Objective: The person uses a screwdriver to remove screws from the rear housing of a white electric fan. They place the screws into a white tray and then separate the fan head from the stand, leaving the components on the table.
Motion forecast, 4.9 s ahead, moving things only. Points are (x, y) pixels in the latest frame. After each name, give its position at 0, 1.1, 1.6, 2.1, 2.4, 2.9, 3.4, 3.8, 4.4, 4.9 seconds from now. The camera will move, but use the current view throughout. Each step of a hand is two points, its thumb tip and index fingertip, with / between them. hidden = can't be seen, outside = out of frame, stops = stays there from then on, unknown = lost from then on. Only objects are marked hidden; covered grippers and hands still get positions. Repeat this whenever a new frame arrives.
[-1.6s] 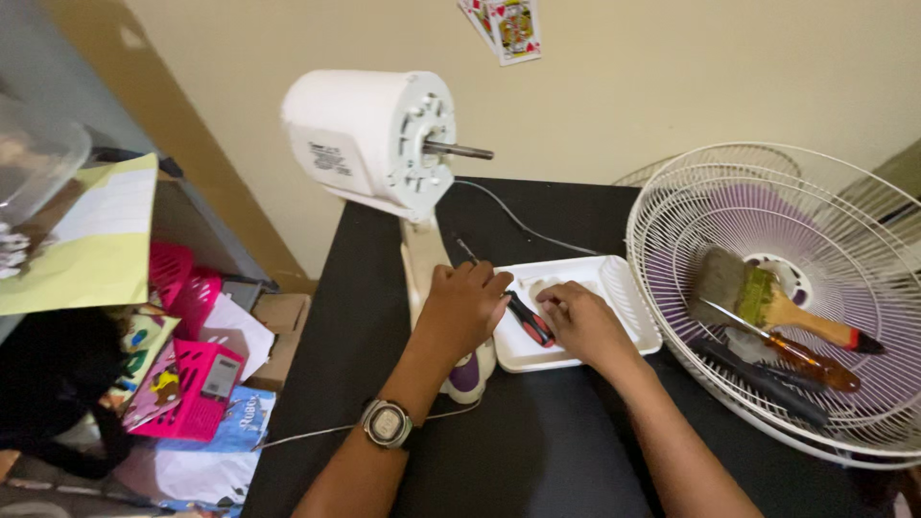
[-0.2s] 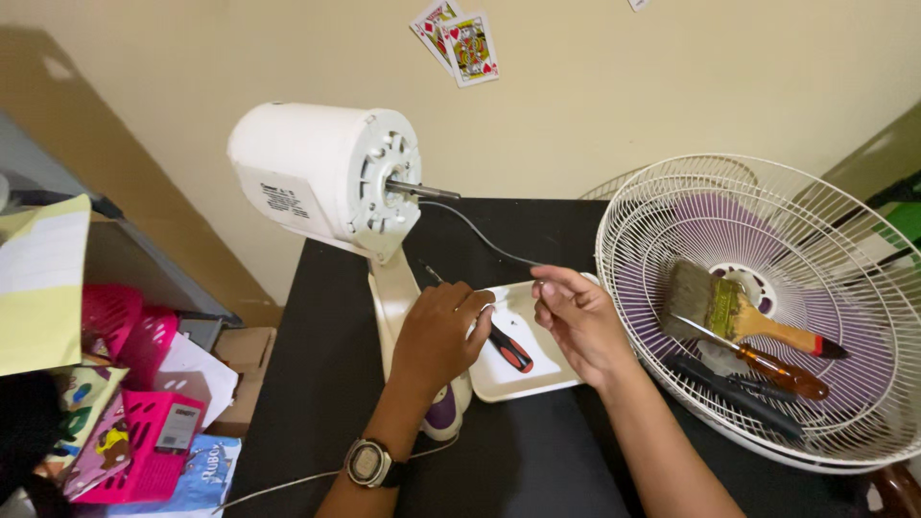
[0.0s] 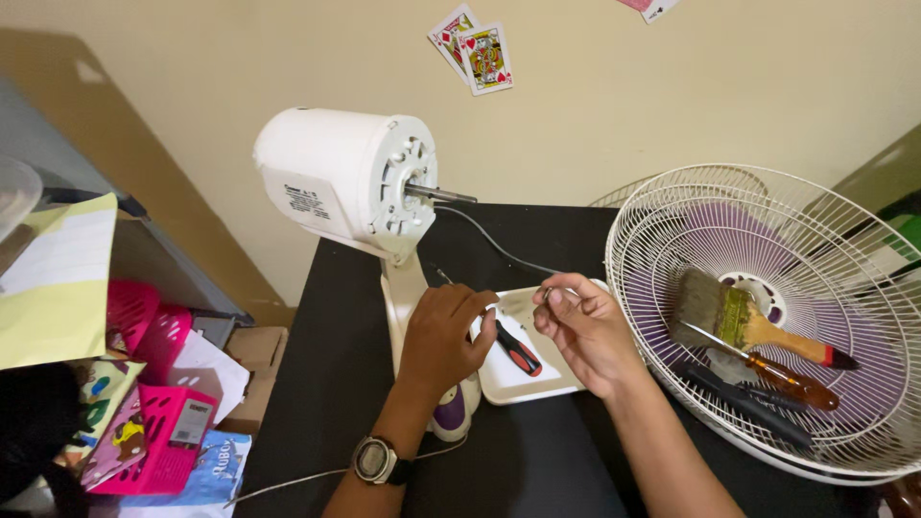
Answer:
small metal screw: (544, 292) hidden hidden hidden hidden hidden hidden hidden hidden (398, 228)
left hand: (490, 312)/(492, 301) (387, 261)/(359, 245) (347, 202)/(343, 141) (337, 206)/(321, 146) (349, 219)/(314, 159) (363, 232)/(314, 174) (363, 232)/(317, 174) (364, 234)/(317, 174) (366, 233)/(322, 177) (380, 243)/(311, 184)
right hand: (555, 294)/(546, 288) (471, 226)/(464, 214) (455, 268)/(451, 253) (427, 246)/(429, 229) (419, 239)/(416, 225) (412, 236)/(419, 221) (415, 233)/(418, 217) (423, 234)/(420, 220) (421, 227)/(423, 223) (419, 228)/(458, 162)

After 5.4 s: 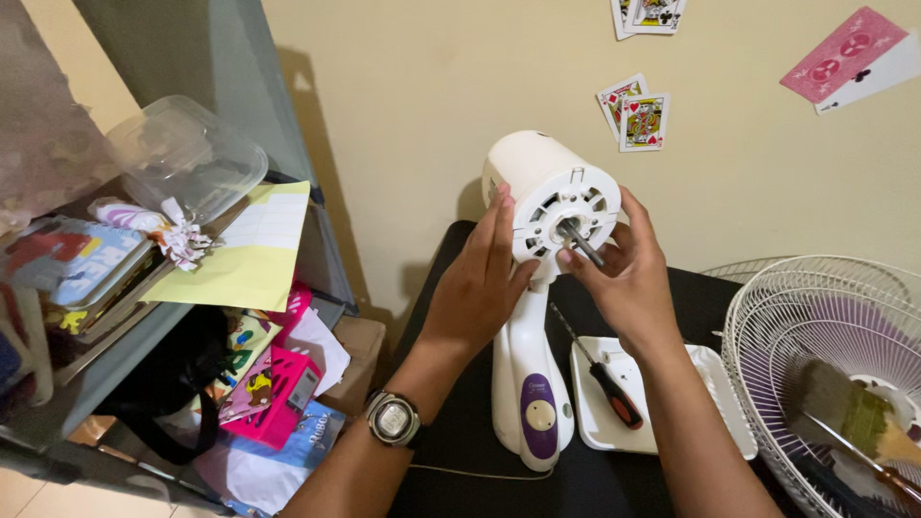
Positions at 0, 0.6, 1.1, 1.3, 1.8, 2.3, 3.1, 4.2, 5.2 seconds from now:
white electric fan body with purple control panel: (544, 273) (543, 274) (541, 269) (542, 268) (542, 268) (545, 271) (523, 272) (509, 279) (504, 277)
screwdriver with red and black handle: (597, 368) (597, 368) (597, 368) (597, 368) (601, 365) (627, 356) (649, 362) (644, 360) (657, 343)
left hand: (538, 263)/(507, 200) (536, 263)/(504, 200) (535, 290)/(494, 231) (546, 322)/(515, 271) (549, 354)/(550, 321) (558, 371)/(562, 349) (573, 382)/(566, 368) (537, 354)/(542, 336) (525, 253)/(533, 205)
right hand: (562, 255)/(608, 187) (564, 258)/(611, 187) (586, 277)/(626, 208) (593, 312)/(608, 257) (602, 383)/(604, 350) (629, 373)/(634, 350) (655, 380)/(660, 357) (652, 379)/(656, 353) (670, 370)/(682, 339)

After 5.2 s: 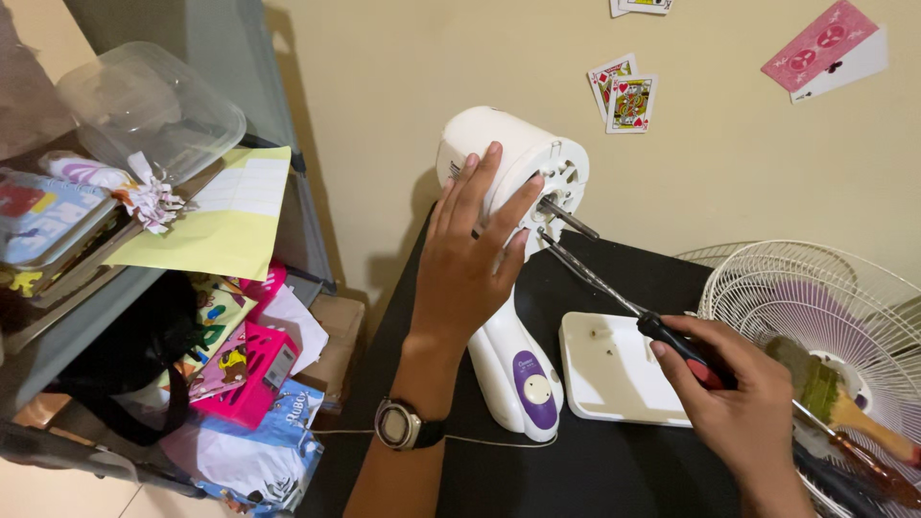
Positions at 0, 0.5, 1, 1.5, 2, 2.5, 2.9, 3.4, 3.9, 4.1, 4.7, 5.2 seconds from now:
screwdriver with red and black handle: (648, 322) (651, 318) (669, 311) (670, 297) (669, 287) (692, 285) (691, 290) (685, 291) (674, 285) (679, 285) (688, 270) (693, 271)
left hand: (523, 230)/(536, 179) (517, 231)/(535, 182) (521, 222)/(521, 150) (534, 196)/(541, 133) (529, 199)/(537, 136) (534, 202)/(531, 132) (534, 203)/(530, 129) (535, 208)/(528, 131) (532, 214)/(524, 130) (529, 223)/(519, 133) (529, 235)/(517, 144) (527, 237)/(518, 148)
right hand: (659, 348)/(671, 319) (660, 342)/(672, 310) (678, 332)/(680, 304) (678, 310)/(682, 288) (677, 302)/(688, 283) (691, 298)/(704, 273) (692, 316)/(714, 286) (689, 316)/(720, 279) (679, 314)/(719, 285) (685, 315)/(715, 289) (717, 297)/(729, 270) (706, 289)/(722, 261)

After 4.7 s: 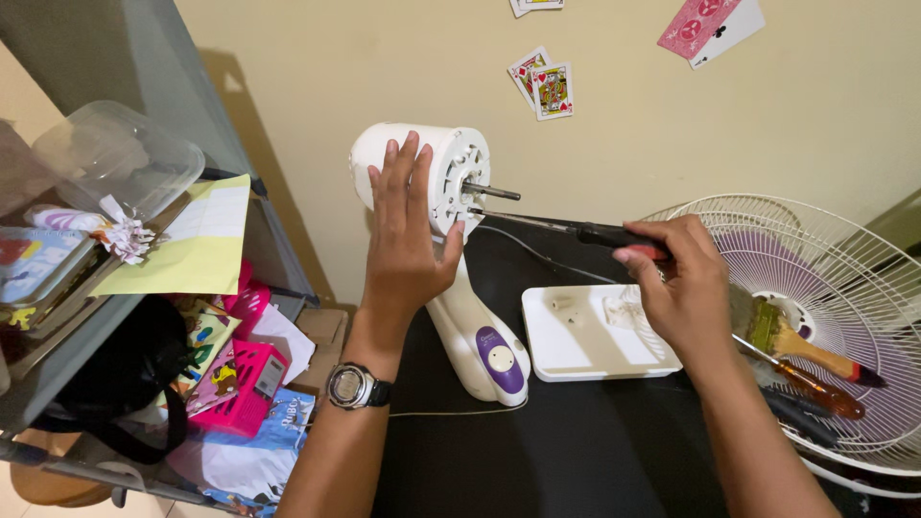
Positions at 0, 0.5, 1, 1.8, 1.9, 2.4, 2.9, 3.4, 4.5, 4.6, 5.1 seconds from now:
white electric fan body with purple control panel: (440, 243) (441, 246) (440, 246) (438, 244) (438, 246) (437, 243) (438, 242) (442, 239) (422, 233) stops
screwdriver with red and black handle: (587, 233) (589, 233) (588, 221) (589, 228) (585, 230) (578, 225) (578, 233) stops
right hand: (625, 253)/(631, 229) (615, 248)/(622, 222) (598, 228)/(593, 202) (591, 242)/(568, 219) (584, 246)/(558, 221) (573, 234)/(562, 219) (553, 238)/(540, 221) (540, 233)/(529, 224) (531, 231)/(516, 227) (522, 231)/(516, 225) (510, 227)/(512, 217)

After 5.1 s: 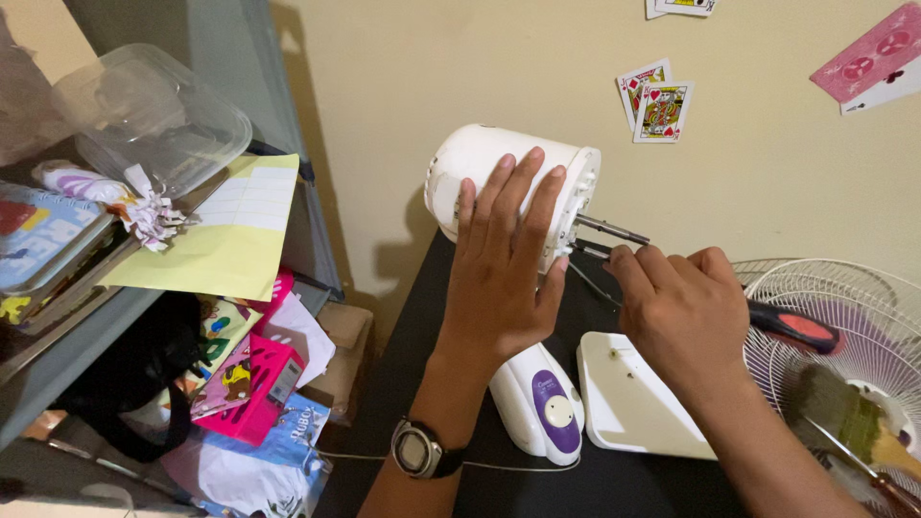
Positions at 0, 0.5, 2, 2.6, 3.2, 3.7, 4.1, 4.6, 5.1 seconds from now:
right hand: (618, 270)/(623, 260) (620, 264)/(628, 250) (621, 266)/(629, 260) (641, 278)/(622, 266) (635, 283)/(638, 284) (665, 297)/(648, 265) (666, 304)/(642, 267) (664, 296)/(639, 263) (668, 293)/(640, 254)

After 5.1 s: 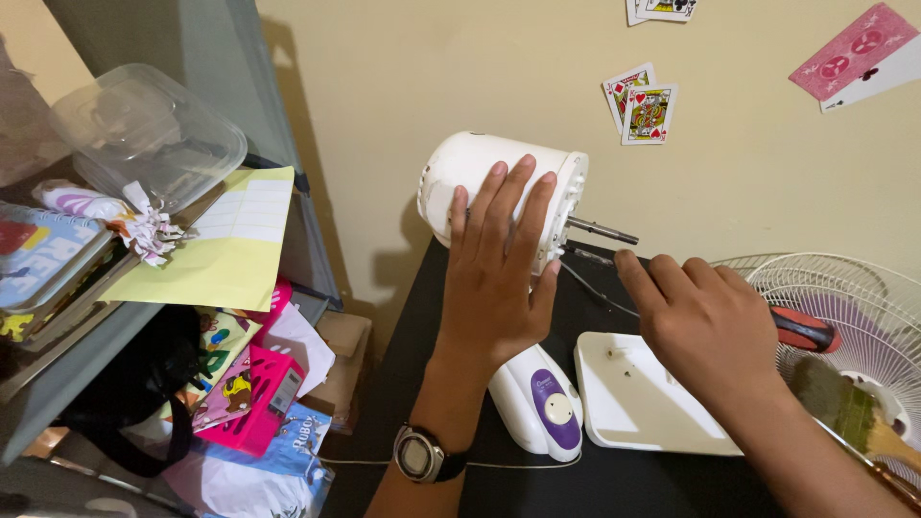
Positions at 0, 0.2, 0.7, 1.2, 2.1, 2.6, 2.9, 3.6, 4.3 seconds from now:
screwdriver with red and black handle: (701, 295) (704, 289) (702, 283) (699, 283) (695, 289) (683, 299) (662, 316) (623, 368) hidden
left hand: (554, 262)/(547, 179) (549, 263)/(545, 180) (545, 264)/(544, 180) (548, 270)/(548, 181) (553, 272)/(552, 181) (556, 270)/(551, 177) (546, 265)/(531, 178) (540, 347)/(502, 288) (514, 329)/(496, 289)
right hand: (657, 291)/(628, 253) (657, 287)/(635, 263) (652, 286)/(633, 270) (651, 280)/(631, 270) (630, 273)/(625, 271) (625, 283)/(619, 277) (625, 298)/(621, 289) (611, 371)/(611, 354) (590, 326)/(630, 257)

